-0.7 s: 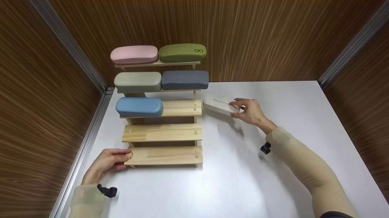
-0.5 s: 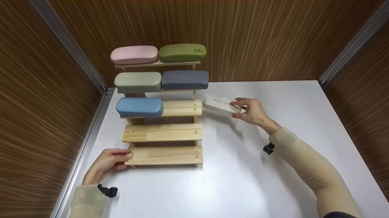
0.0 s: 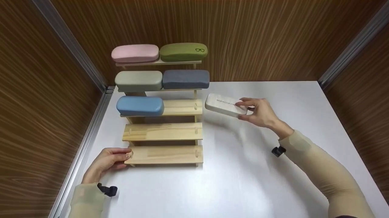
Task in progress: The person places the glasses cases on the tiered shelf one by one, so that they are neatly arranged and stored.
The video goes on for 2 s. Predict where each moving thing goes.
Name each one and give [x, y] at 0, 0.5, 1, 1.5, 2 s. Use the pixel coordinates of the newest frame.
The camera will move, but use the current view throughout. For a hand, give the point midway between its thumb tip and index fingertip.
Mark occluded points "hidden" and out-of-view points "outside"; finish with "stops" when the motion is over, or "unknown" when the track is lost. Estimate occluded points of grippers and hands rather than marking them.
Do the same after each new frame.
white glasses case: [226, 105] [230, 105] [223, 105] [209, 106] [194, 105]
right hand: [241, 110] [246, 110] [240, 109] [227, 109] [212, 108]

